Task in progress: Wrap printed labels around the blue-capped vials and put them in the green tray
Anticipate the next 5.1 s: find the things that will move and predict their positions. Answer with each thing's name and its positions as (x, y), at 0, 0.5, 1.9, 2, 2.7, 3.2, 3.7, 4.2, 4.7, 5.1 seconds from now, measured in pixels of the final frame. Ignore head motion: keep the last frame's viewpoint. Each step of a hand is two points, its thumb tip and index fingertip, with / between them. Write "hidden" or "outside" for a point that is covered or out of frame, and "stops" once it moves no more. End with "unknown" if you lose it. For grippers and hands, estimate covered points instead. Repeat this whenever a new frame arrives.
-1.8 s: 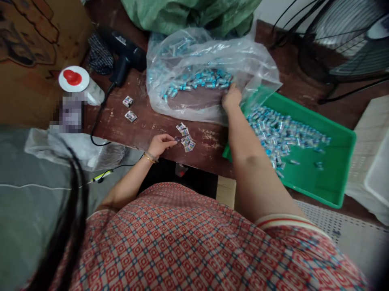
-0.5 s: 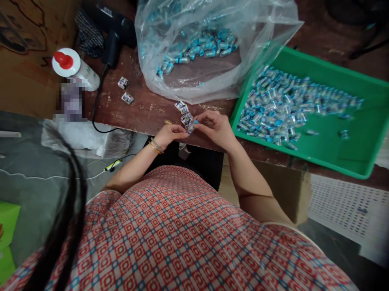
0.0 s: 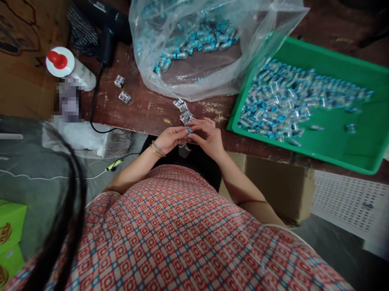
blue-capped vial: (188, 130) (235, 109) hidden hidden hidden hidden hidden hidden hidden hidden
blue-capped vial: hidden hidden hidden hidden hidden (180, 110) (184, 120) (182, 130) (184, 130) hidden
small printed label: (188, 132) (232, 110) hidden hidden hidden hidden hidden hidden hidden hidden
small printed label: hidden hidden (180, 116) (176, 116) (166, 115) (178, 123) (182, 126) (182, 131) (184, 132) hidden
left hand: (191, 130)/(191, 132) (188, 124)/(189, 124) (180, 117)/(175, 121) (180, 116)/(175, 120) (167, 114)/(163, 117) (179, 125)/(174, 126) (183, 132)/(178, 132) (182, 128)/(182, 133) (187, 127)/(187, 132) (178, 121)/(177, 122)
right hand: (187, 135)/(189, 132) (240, 112)/(240, 110) (187, 113)/(187, 109) (180, 114)/(180, 112) (171, 52)/(174, 49) (180, 108)/(184, 107) (184, 119)/(187, 119) (180, 133)/(182, 130) (183, 133)/(184, 132) (230, 110)/(232, 104)

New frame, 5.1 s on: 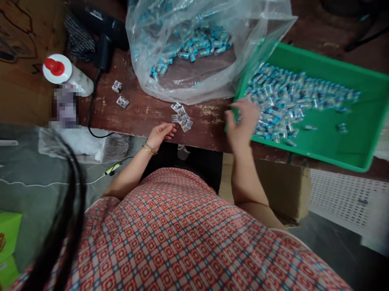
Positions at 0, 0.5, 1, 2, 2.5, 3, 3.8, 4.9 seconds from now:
blue-capped vial: hidden hidden hidden (181, 114) (184, 124) (185, 130) hidden hidden
small printed label: hidden (183, 122) (177, 118) (175, 119) (183, 127) (184, 132) hidden hidden
left hand: (176, 125)/(176, 126) (185, 124)/(181, 128) (177, 116)/(174, 121) (177, 124)/(171, 125) (184, 130)/(185, 129) (186, 130)/(187, 130) (176, 123)/(176, 124) (171, 115)/(168, 120)
right hand: (226, 113)/(229, 107) (186, 127)/(184, 123) (185, 114)/(184, 114) (180, 118)/(180, 111) (185, 125)/(185, 123) (183, 132)/(182, 131) (265, 106)/(277, 92) (187, 100)/(185, 101)

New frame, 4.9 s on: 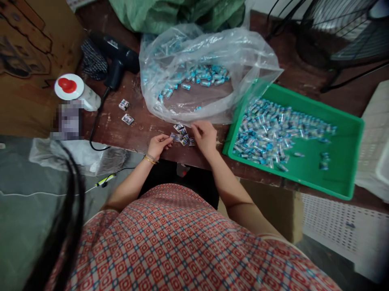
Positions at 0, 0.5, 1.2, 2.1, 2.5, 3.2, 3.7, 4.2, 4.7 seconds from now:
blue-capped vial: (186, 86) (181, 96) (188, 143) (201, 150) hidden hidden hidden hidden hidden
small printed label: (173, 137) (169, 138) (187, 146) (199, 151) hidden hidden hidden hidden hidden
left hand: (175, 137)/(171, 140) (171, 141)/(166, 140) (188, 150)/(186, 148) (193, 150)/(191, 150) (185, 147)/(183, 145) (189, 147)/(186, 147) (184, 141)/(181, 145) (191, 143)/(190, 139) (193, 137)/(190, 142)
right hand: (191, 124)/(189, 124) (181, 98)/(181, 97) (189, 143)/(189, 141) (209, 149)/(209, 148) (197, 144)/(194, 141) (192, 143)/(189, 143) (200, 135)/(197, 133) (187, 151)/(182, 150) (183, 156)/(177, 156)

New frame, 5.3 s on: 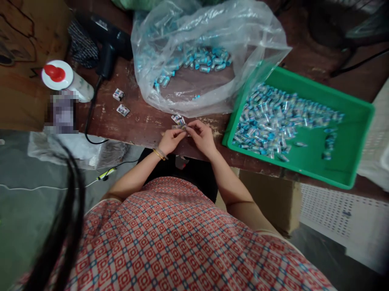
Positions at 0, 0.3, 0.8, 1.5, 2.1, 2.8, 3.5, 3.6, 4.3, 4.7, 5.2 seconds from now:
blue-capped vial: hidden hidden (203, 72) (185, 132) (185, 145) hidden hidden hidden hidden hidden hidden
blue-capped vial: hidden hidden hidden (226, 76) (226, 76) (226, 76) (226, 76) (226, 76) (218, 74) (185, 129) (188, 143)
small printed label: (185, 129) (177, 128) (164, 122) (181, 136) (185, 147) hidden hidden hidden hidden hidden hidden
small printed label: hidden hidden hidden hidden hidden hidden (185, 133) (184, 130) (174, 128) (181, 135) (186, 145)
left hand: (188, 132)/(187, 135) (180, 130)/(177, 133) (164, 123)/(162, 126) (183, 139)/(179, 137) (187, 144)/(187, 145) (178, 133)/(178, 134) (186, 133)/(181, 140) (186, 133)/(181, 139) (175, 131)/(170, 133) (183, 139)/(177, 139) (185, 146)/(186, 147)
right hand: (186, 127)/(185, 128) (180, 125)/(178, 121) (201, 68)/(204, 70) (186, 133)/(185, 125) (181, 149)/(183, 144) (240, 128)/(245, 123) (185, 135)/(187, 123) (185, 132)/(186, 122) (217, 78)/(218, 72) (187, 131)/(182, 126) (190, 142)/(190, 142)

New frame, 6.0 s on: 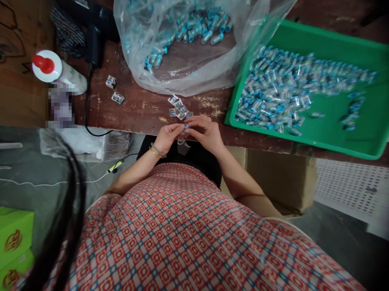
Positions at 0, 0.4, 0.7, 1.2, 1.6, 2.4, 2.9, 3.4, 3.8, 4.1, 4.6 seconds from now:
blue-capped vial: hidden hidden hidden hidden hidden (160, 55) (167, 102) (181, 113) (183, 119) (182, 126) (185, 125)
small printed label: (189, 114) (189, 114) (189, 116) (182, 113) (178, 111) (164, 107) (164, 113) (177, 124) (180, 122) (180, 128) (184, 127)
left hand: (189, 124)/(187, 131) (175, 117)/(176, 119) (180, 121)/(178, 121) (184, 116)/(181, 121) (179, 113)/(178, 119) (169, 111)/(163, 117) (171, 119)/(165, 121) (183, 130)/(174, 130) (185, 128)/(184, 126) (182, 125)/(184, 131) (185, 125)/(189, 130)
right hand: (182, 129)/(181, 129) (257, 97)/(268, 88) (189, 119)/(187, 117) (186, 114)/(184, 113) (180, 112)/(180, 115) (153, 57)/(156, 57) (167, 96)/(169, 92) (181, 111)/(184, 108) (184, 118)/(186, 116) (182, 125)/(181, 126) (184, 127)/(184, 126)

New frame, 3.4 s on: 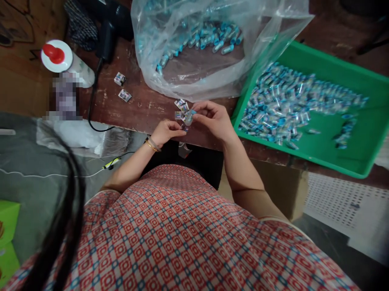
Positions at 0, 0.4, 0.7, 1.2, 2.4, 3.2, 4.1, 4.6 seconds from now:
blue-capped vial: (190, 117) (190, 123) (188, 130) (191, 130) hidden hidden hidden hidden
blue-capped vial: hidden hidden hidden hidden hidden hidden (189, 105) (194, 125)
small printed label: (185, 128) (189, 127) (188, 132) (193, 132) hidden hidden hidden hidden
small printed label: hidden hidden hidden hidden (183, 116) (178, 109) (180, 114) (191, 127)
left hand: (189, 134)/(180, 133) (191, 133)/(189, 130) (189, 129)/(190, 135) (193, 130)/(194, 135) (185, 116)/(180, 121) (177, 113)/(178, 115) (180, 116)/(177, 117) (192, 132)/(191, 130)
right hand: (191, 116)/(193, 113) (192, 122)/(193, 121) (189, 129)/(188, 129) (190, 132)/(190, 131) (183, 117)/(185, 111) (181, 102)/(174, 99) (188, 110)/(189, 102) (194, 127)/(197, 121)

